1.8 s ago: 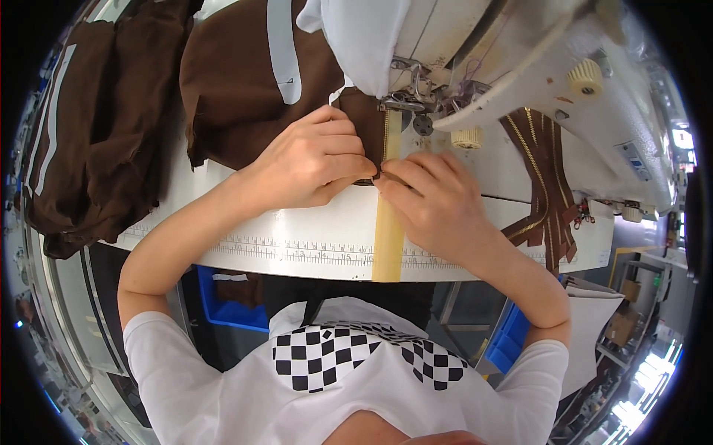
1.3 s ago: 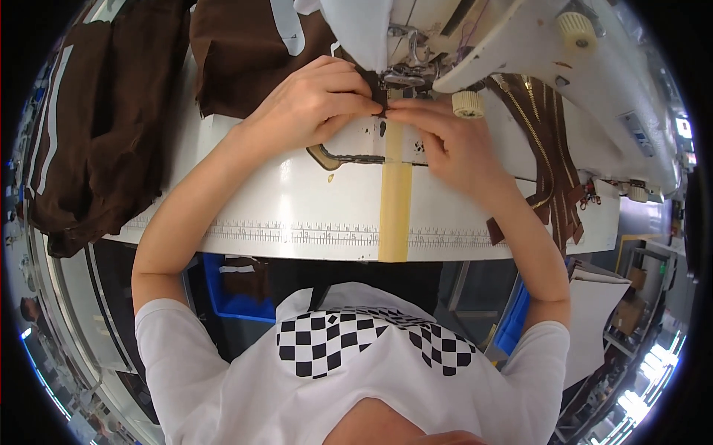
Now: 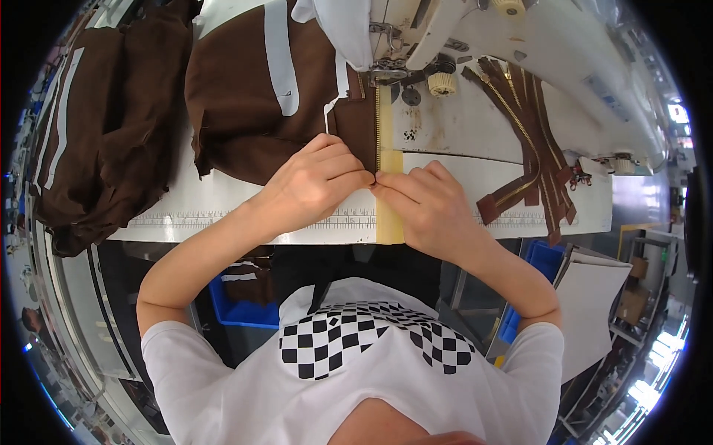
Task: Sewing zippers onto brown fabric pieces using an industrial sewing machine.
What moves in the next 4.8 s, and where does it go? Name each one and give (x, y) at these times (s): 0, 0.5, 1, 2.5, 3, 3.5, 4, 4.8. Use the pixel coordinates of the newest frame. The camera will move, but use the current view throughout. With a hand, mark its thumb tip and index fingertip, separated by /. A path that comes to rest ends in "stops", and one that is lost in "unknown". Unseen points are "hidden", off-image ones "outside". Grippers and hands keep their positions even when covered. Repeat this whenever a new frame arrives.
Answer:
brown fabric piece with grey stripes and zipper: (273, 100) (262, 75) (255, 56) (253, 55) (253, 54) (251, 56) (242, 51) (253, 201)
left hand: (353, 184)/(364, 176) (356, 138)/(363, 130) (354, 105)/(363, 96) (359, 100)/(364, 93) (358, 106)/(365, 98) (353, 103)/(363, 97) (338, 91)/(345, 78) (208, 272)/(189, 257)
right hand: (401, 201)/(381, 183) (396, 157)/(385, 145) (399, 120)/(380, 105) (400, 121)/(388, 109) (402, 118)/(386, 108) (385, 105)/(384, 94) (391, 116)/(384, 103) (340, 297)/(324, 310)

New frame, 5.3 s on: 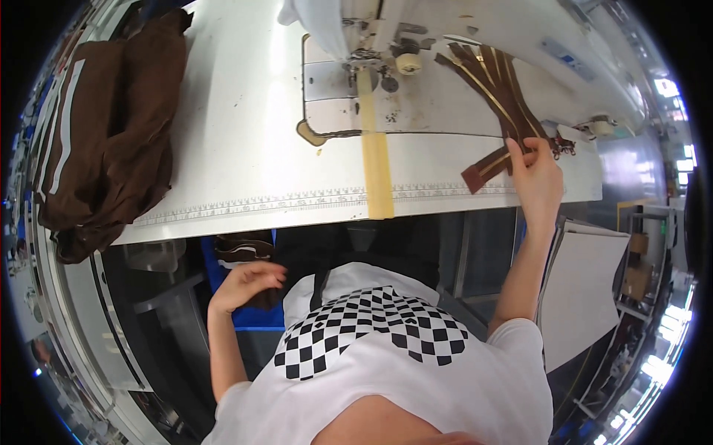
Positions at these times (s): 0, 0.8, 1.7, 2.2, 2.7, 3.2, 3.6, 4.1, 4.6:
brown fabric piece with grey stripes: (109, 125) (109, 125) (109, 125) (102, 119) (257, 132) (265, 189) (266, 199) (286, 201) (293, 210)
brown zipper with gold teeth: (507, 128) (372, 168) (311, 292) (320, 229) (301, 230) (367, 241) (375, 175) (373, 165) (375, 168)
left hand: (272, 280)/(279, 269) (365, 113)/(383, 123) (298, 285)/(301, 268) (50, 163)/(49, 163) (255, 262)/(253, 239) (322, 79)/(301, 75) (293, 85)/(299, 66) (342, 98)/(334, 96) (349, 98)/(350, 93)
right hand: (516, 142)/(520, 148) (384, 211)/(376, 183) (323, 251)/(313, 244) (330, 220)/(312, 208) (271, 198)/(290, 222) (375, 244)/(360, 239) (368, 133)/(371, 128) (363, 100)/(364, 101) (364, 99)/(363, 102)

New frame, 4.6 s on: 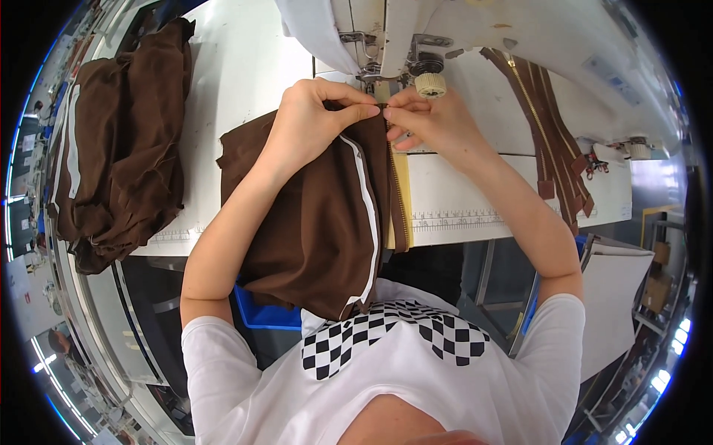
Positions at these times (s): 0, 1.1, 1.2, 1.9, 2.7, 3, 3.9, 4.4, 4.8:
brown fabric piece with grey stripes: (314, 220) (308, 217) (307, 212) (300, 201) (291, 163) (268, 148) (304, 154) (287, 113) (260, 97)
brown zipper with gold teeth: (397, 189) (391, 188) (390, 188) (387, 187) (386, 184) (379, 174) (385, 165) (383, 172) (381, 177)
left hand: (369, 111)/(370, 104) (351, 100)/(344, 90) (354, 97)/(348, 85) (350, 85)/(343, 62) (348, 256)/(357, 242) (235, 147)/(237, 140) (355, 255)/(369, 238) (356, 181)/(368, 173) (352, 133)/(359, 128)
right hand: (385, 112)/(384, 113) (393, 143)/(382, 120) (397, 138)/(379, 115) (460, 90)/(452, 78) (403, 247)/(399, 240) (401, 254)/(394, 246) (400, 243)/(395, 236) (401, 200)/(386, 189) (399, 164)/(390, 154)

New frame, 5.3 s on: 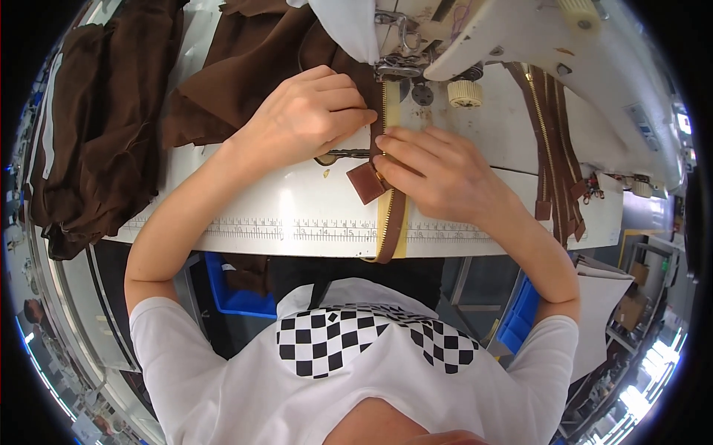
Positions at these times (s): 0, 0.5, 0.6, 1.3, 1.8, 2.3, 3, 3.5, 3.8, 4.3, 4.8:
brown fabric piece with grey stripes: (251, 72) (242, 48) (239, 41) (237, 29) (288, 28) (242, 18) (237, 119) (230, 123) (228, 120) (228, 119) (233, 104)
brown zipper with gold teeth: (384, 172) (385, 150) (386, 141) (400, 148) (389, 145) (391, 155) (388, 187) (378, 193) (379, 198) (381, 199) (378, 187)
left hand: (357, 124)/(367, 115) (349, 106)/(359, 92) (345, 98)/(357, 85) (328, 86)/(358, 73) outside outside (350, 117)/(369, 100) (344, 110)/(354, 91) (347, 104)/(363, 96) (347, 106)/(370, 98) (332, 111)/(364, 94)
right hand: (400, 174)/(394, 163) (414, 143)/(398, 133) (416, 126)/(402, 121) (394, 135)/(394, 126) (380, 181)/(375, 156) (382, 235)/(372, 229) (368, 181)/(355, 169) (382, 165)/(385, 157) (380, 162)/(386, 158) (382, 164)/(387, 158) (378, 153)/(391, 132)

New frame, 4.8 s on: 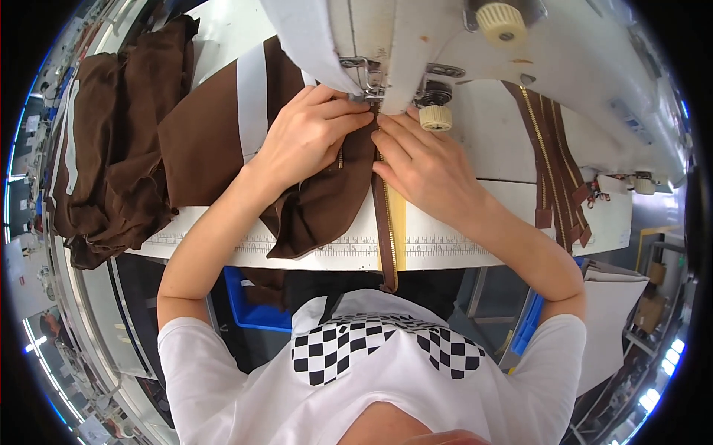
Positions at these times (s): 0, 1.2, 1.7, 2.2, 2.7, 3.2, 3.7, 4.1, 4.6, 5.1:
brown fabric piece with grey stripes: (245, 128) (268, 142) (286, 143) (277, 102) (261, 70) (256, 70) (256, 73) (253, 71) (253, 71) (243, 64)
brown zipper with gold teeth: (381, 200) (382, 182) (385, 185) (380, 143) (376, 116) (377, 110) (377, 109) (376, 109) (376, 104) (355, 145)
left hand: (336, 131)/(364, 113) (340, 292)/(347, 288) (355, 264)/(364, 256) (352, 196)/(365, 189) (359, 138)/(366, 133) (358, 131)/(364, 123) (365, 123)/(364, 117) (363, 128)/(365, 118) (358, 121)/(367, 114) (343, 107)/(352, 96)
right hand: (381, 168)/(390, 148) (398, 284)/(388, 273) (402, 267)/(390, 258) (398, 208)/(395, 200) (398, 150)/(389, 142) (417, 124)/(400, 116) (404, 139)/(399, 131) (404, 130)/(394, 122) (398, 122)/(392, 118) (409, 129)/(395, 112)

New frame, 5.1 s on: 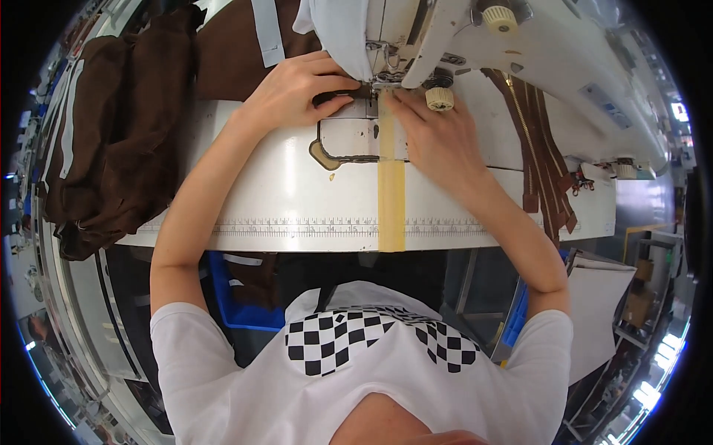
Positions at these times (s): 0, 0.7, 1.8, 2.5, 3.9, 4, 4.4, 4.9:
brown fabric piece with grey stripes: (245, 53) (305, 185) (238, 269) stops
brown zipper with gold teeth: (358, 131) (326, 197) hidden hidden hidden hidden hidden hidden
brown zipper with gold teeth: hidden hidden (540, 144) (521, 153) (385, 257) (394, 269) (341, 332) (331, 332)
left hand: (345, 97)/(354, 86) (236, 180)/(208, 159) (488, 212)/(485, 213) (482, 95)/(485, 90) (363, 303)/(363, 306) (365, 301)/(360, 299) (232, 342)/(227, 332) (353, 358)/(338, 314)
right hand: (407, 120)/(395, 103) (353, 282)/(345, 281) (540, 153)/(545, 157) (515, 118)/(513, 111) (355, 290)/(360, 255) (359, 296)/(358, 265) (344, 290)/(350, 293) (330, 297)/(314, 279)

